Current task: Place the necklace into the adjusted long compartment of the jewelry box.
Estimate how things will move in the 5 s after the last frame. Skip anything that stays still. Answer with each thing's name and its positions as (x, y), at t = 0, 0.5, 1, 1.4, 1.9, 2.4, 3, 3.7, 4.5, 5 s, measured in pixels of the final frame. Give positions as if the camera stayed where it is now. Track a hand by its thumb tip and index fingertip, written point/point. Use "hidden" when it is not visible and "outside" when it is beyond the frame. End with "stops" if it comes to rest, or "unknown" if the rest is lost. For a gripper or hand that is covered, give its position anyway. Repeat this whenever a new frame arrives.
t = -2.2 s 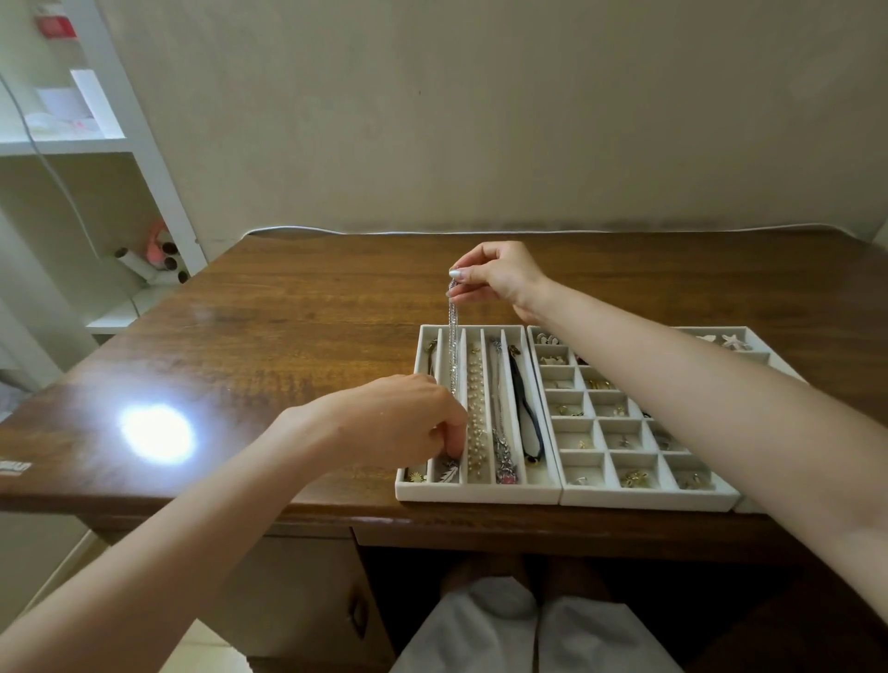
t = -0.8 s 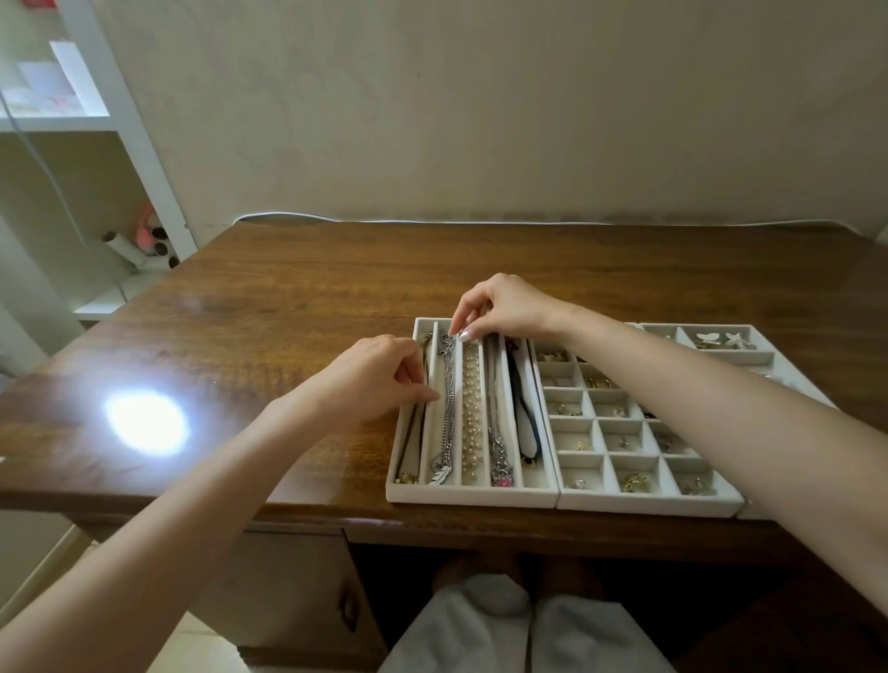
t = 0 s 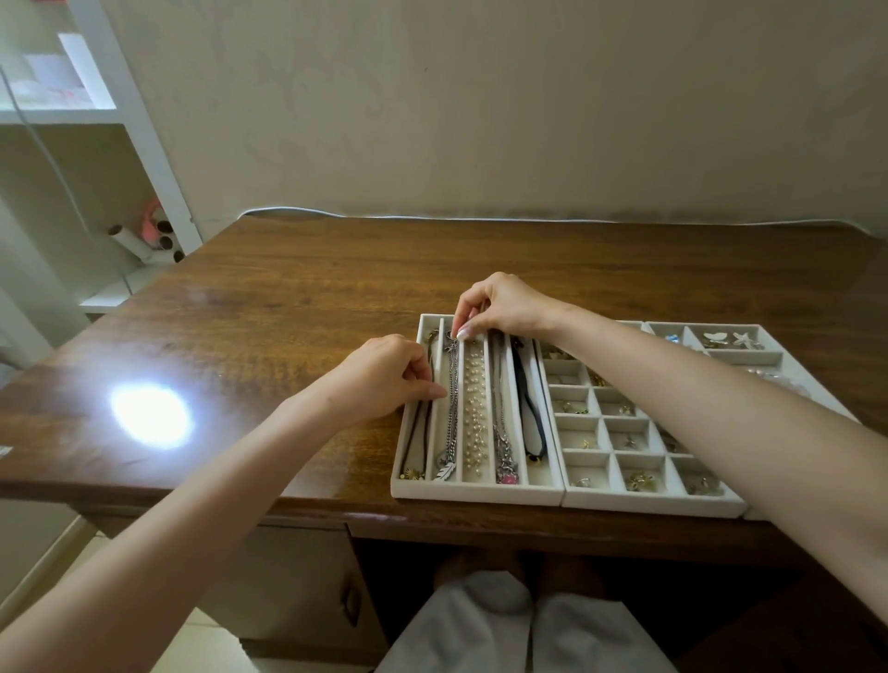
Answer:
dark cord necklace with gold beads: (419, 418) (419, 418) (419, 418) (419, 418) (419, 418) (419, 418) (419, 418) (409, 420) (418, 387) (427, 376)
left hand: (445, 389)/(427, 383) (424, 357)/(412, 359) (433, 388)/(421, 367) (428, 393)/(425, 366) (428, 385)/(422, 351) (445, 374)/(423, 368) (448, 394)/(430, 389) (452, 398)/(429, 391) (446, 336)/(419, 333) (437, 313)/(430, 314)
right hand: (455, 340)/(453, 336) (418, 327)/(422, 326) (429, 328)/(426, 325) (427, 338)/(432, 330) (423, 340)/(429, 334) (424, 354)/(426, 342) (432, 345)/(431, 347) (446, 360)/(435, 351) (413, 296)/(420, 281) (405, 278)/(407, 269)

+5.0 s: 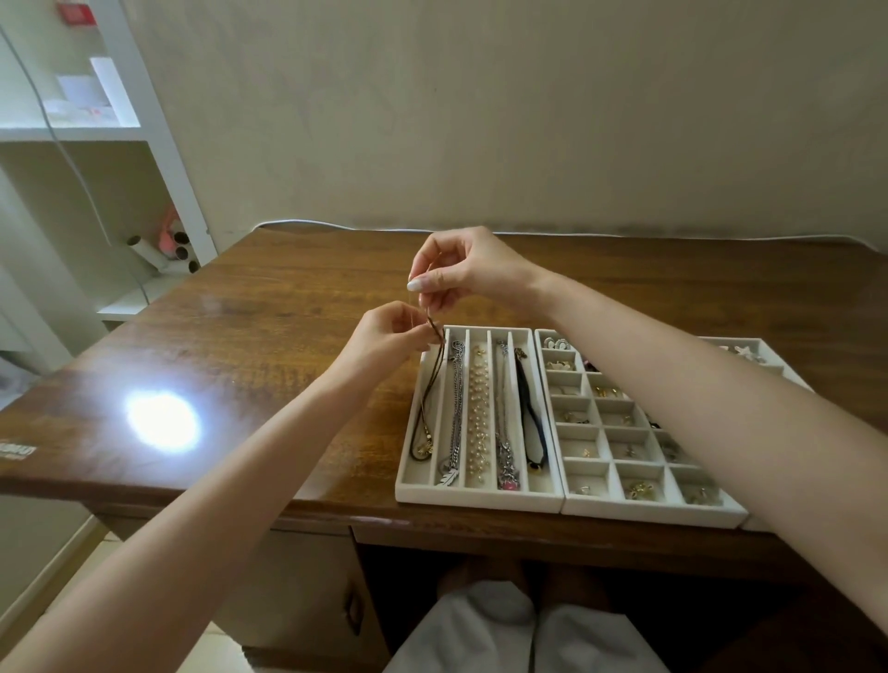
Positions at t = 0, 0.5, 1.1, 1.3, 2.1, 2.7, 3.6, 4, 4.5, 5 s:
dark cord necklace with gold beads: (431, 382) (430, 376) (437, 368) (438, 357) (449, 265) (458, 252) (457, 297) (444, 332) (426, 346) (425, 319)
left hand: (442, 324)/(436, 325) (424, 300)/(429, 288) (424, 288)/(420, 280) (425, 282)/(418, 272) (421, 309)/(422, 315) (421, 327)/(417, 329) (416, 342)/(415, 331) (428, 391)/(422, 378) (420, 406)/(418, 405) (429, 394)/(418, 390)
right hand: (412, 290)/(414, 281) (456, 294)/(418, 280) (431, 286)/(434, 288) (429, 268)/(432, 274) (460, 169)/(466, 182) (501, 165)/(492, 157) (519, 262)/(506, 251) (489, 285)/(481, 282) (462, 277)/(455, 276) (462, 242)/(456, 239)

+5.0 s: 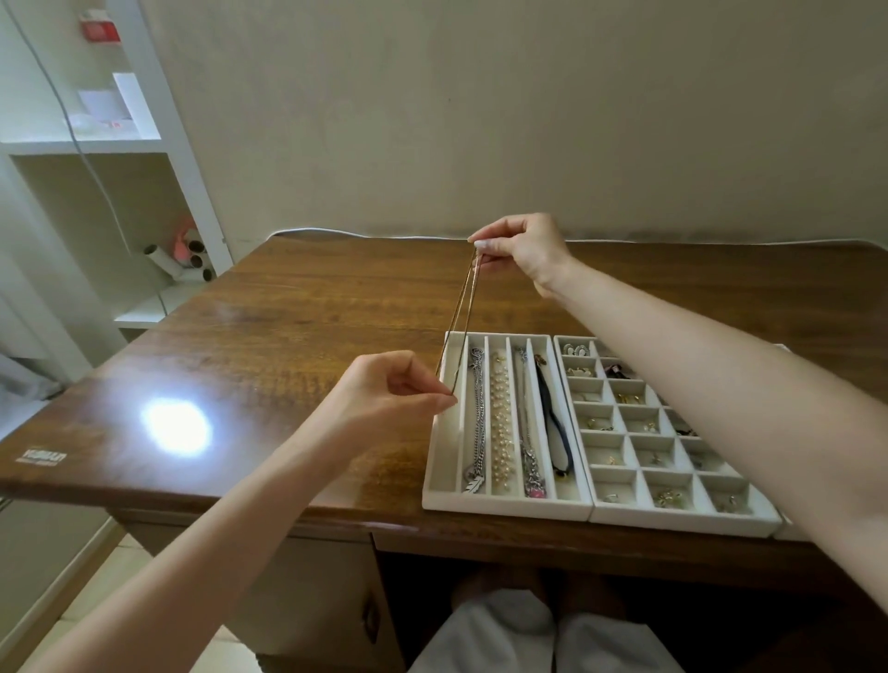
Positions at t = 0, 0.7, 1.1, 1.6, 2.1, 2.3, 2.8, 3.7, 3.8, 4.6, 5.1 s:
dark cord necklace with gold beads: (459, 327) (463, 351) (462, 369) (463, 369) (454, 352) (459, 360) (465, 389) (466, 384) (465, 384) (465, 393) (454, 395)
left hand: (454, 401)/(443, 397) (452, 438)/(449, 416) (462, 451)/(446, 408) (462, 433)/(460, 425) (403, 403)/(414, 412) (438, 421)/(438, 421) (460, 466)/(462, 468) (456, 461)/(462, 447) (456, 464)/(458, 454) (460, 446)/(462, 439) (455, 438)/(456, 439)
right hand: (481, 250)/(475, 246) (470, 260)/(464, 257) (464, 284)/(459, 280) (467, 283)/(461, 279) (471, 267)/(466, 262) (467, 264)/(463, 262) (462, 299)/(457, 294) (462, 297)/(457, 291) (461, 295)/(457, 289) (455, 306)/(452, 302) (457, 311)/(448, 306)

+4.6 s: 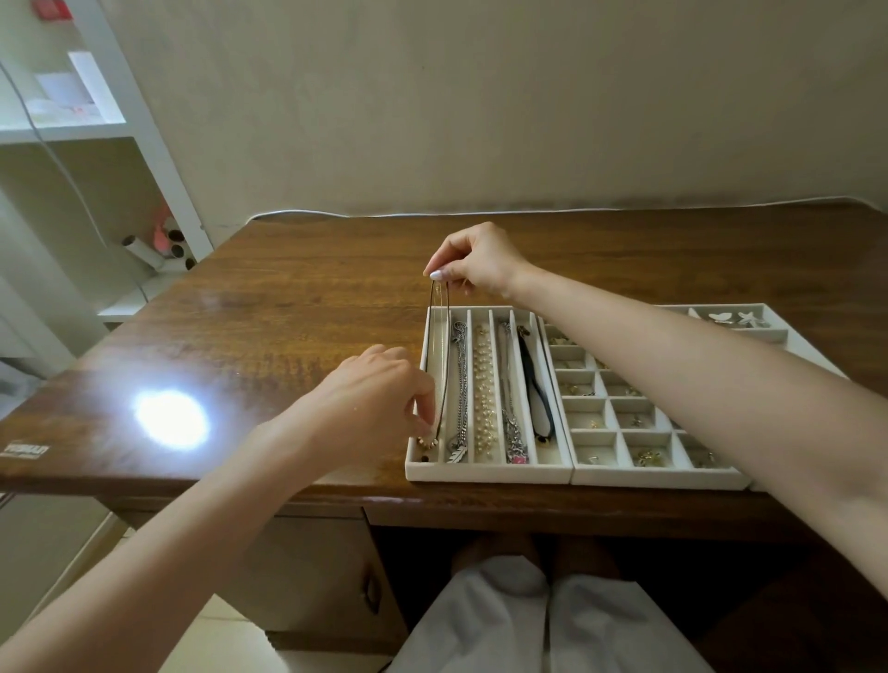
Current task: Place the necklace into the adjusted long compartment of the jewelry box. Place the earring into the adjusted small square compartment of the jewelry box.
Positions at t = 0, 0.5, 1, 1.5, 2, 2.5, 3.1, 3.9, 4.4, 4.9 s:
dark cord necklace with gold beads: (437, 361) (427, 364) (428, 369) (429, 387) stops
left hand: (442, 418)/(445, 411) (438, 411)/(440, 411) (438, 428)/(434, 427) (425, 365)/(419, 372) (413, 350)/(410, 350) (419, 355)/(418, 356) (427, 353)/(424, 343) (559, 307)/(552, 300) (565, 311)/(561, 302) (556, 303)/(555, 296)
right hand: (436, 280)/(432, 276) (438, 285)/(429, 281) (438, 297)/(433, 292) (451, 314)/(436, 301) (451, 282)/(436, 282) (446, 280)/(431, 288) (449, 284)/(439, 291) (586, 298)/(582, 301) (557, 314)/(559, 314) (558, 316)/(550, 319)

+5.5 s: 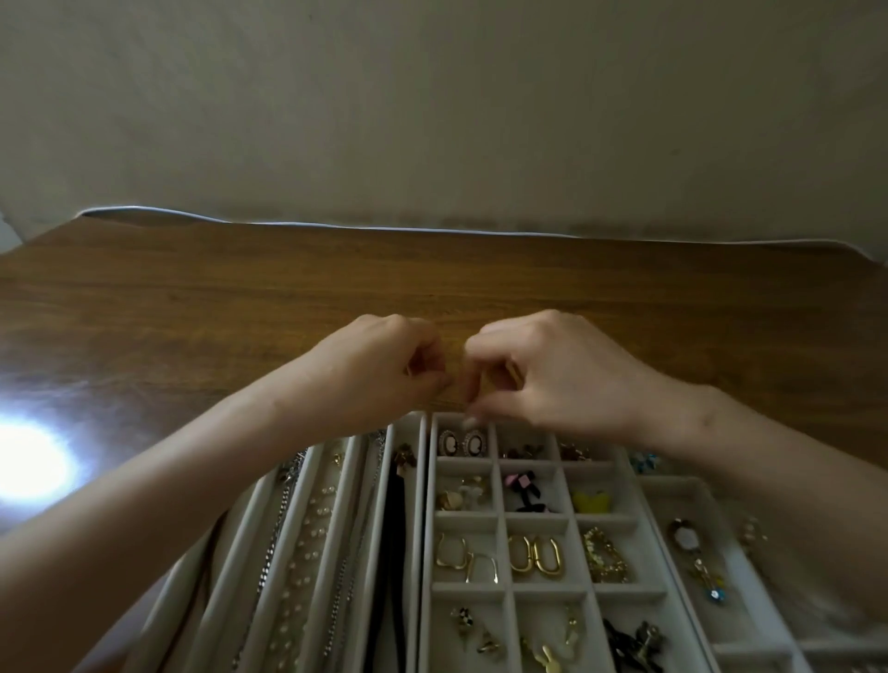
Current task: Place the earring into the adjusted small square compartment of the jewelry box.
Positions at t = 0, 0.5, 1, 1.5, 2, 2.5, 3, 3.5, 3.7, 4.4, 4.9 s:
small dark metal earring: (513, 452) (513, 452) (510, 447) (495, 379) (471, 389) (488, 383) (476, 402) (465, 394) (458, 387) (463, 389) (471, 375)
small dark metal earring: (531, 452) (531, 452) (531, 452) (531, 452) (514, 450) (516, 388) (500, 380) (515, 396) (516, 429) (514, 443) (520, 444)
left hand: (456, 371)/(449, 376) (483, 384)/(478, 390) (489, 388)/(485, 392) (507, 399)/(505, 371) (494, 380)/(497, 369) (515, 401)/(512, 386) (504, 388)/(490, 381) (505, 388)/(487, 372) (498, 376)/(478, 364) (499, 373)/(483, 366) (479, 355)/(484, 348)
right hand: (454, 420)/(464, 404) (505, 450)/(496, 440) (500, 441)/(497, 434) (509, 389)/(499, 382) (489, 447)/(488, 445) (516, 381)/(510, 379) (505, 397)/(492, 367) (518, 408)/(501, 382) (512, 430)/(501, 424) (516, 446)/(507, 426) (506, 421)/(511, 417)

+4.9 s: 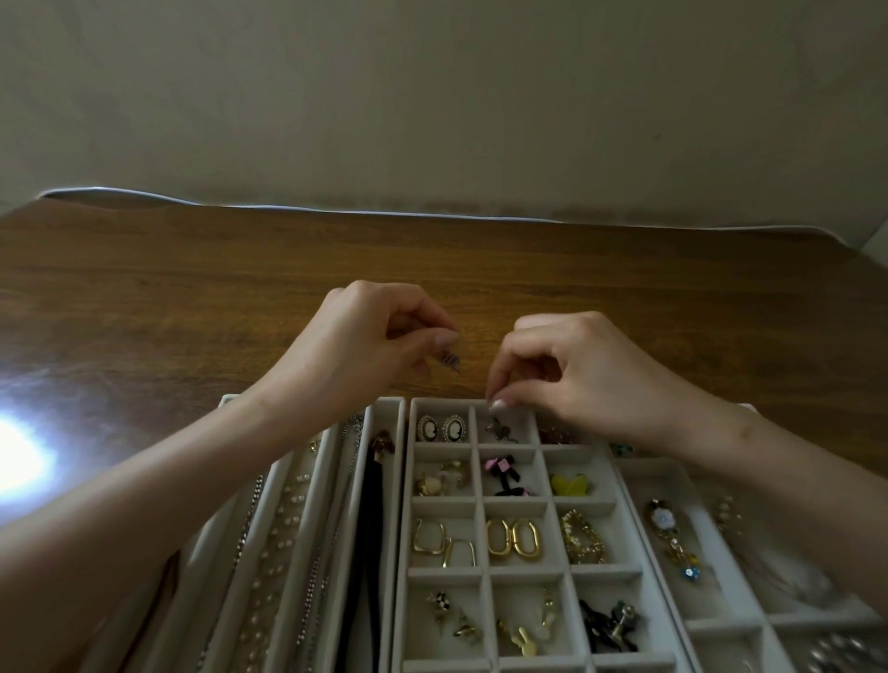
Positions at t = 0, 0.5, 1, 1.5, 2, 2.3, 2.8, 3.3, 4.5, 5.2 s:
small dark metal earring: (450, 359) (448, 364) (448, 364) (457, 370) (481, 370) (485, 367) (490, 376) (495, 373) (488, 381) (502, 428)
left hand: (458, 339)/(463, 332) (458, 340)/(465, 334) (460, 343)/(466, 337) (469, 355)/(475, 352) (472, 358)/(488, 351) (474, 368)/(494, 360) (487, 376)/(486, 351) (487, 385)/(489, 343) (487, 397)/(490, 369) (496, 438)/(513, 387)
right hand: (485, 406)/(490, 402) (486, 422)/(483, 422) (482, 426)/(485, 420) (498, 381)/(500, 373) (497, 369)/(493, 349) (486, 382)/(488, 348) (491, 378)/(486, 365) (491, 372)/(488, 355) (500, 375)/(488, 361) (502, 433)/(499, 429)

